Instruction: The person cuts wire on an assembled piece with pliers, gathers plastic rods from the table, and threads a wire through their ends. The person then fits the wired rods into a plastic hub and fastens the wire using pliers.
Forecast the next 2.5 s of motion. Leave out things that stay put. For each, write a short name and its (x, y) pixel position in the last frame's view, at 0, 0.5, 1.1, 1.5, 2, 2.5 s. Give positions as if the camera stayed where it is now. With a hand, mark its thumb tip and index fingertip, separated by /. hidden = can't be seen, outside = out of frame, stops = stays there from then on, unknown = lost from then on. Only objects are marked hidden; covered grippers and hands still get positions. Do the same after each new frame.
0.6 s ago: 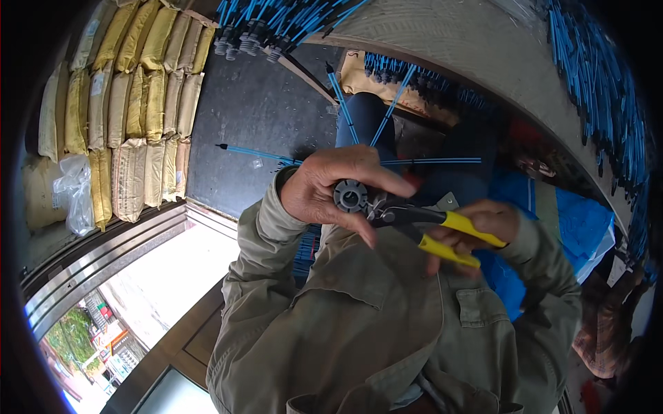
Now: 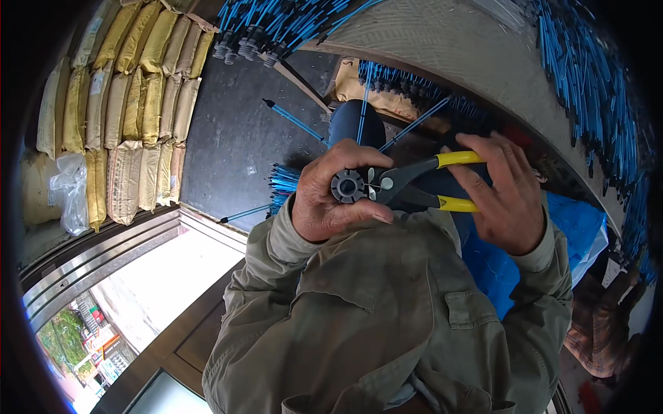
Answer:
yellow-handled pliers: (420, 184) (422, 179) (433, 200) (394, 214) (438, 133) (427, 153)
gray plastic hub with blue rods: (348, 186) (350, 182) (349, 189) (336, 171) (418, 192) (376, 193)
left hand: (391, 229)/(382, 163) (392, 223)/(384, 158) (376, 240)/(380, 167) (344, 242)/(382, 162) (439, 222)/(408, 128) (390, 203)/(384, 163)
right hand: (473, 185)/(459, 161) (460, 179)/(455, 161) (470, 232)/(477, 206) (419, 254)/(419, 276) (405, 169)/(399, 156) (400, 182)/(392, 168)

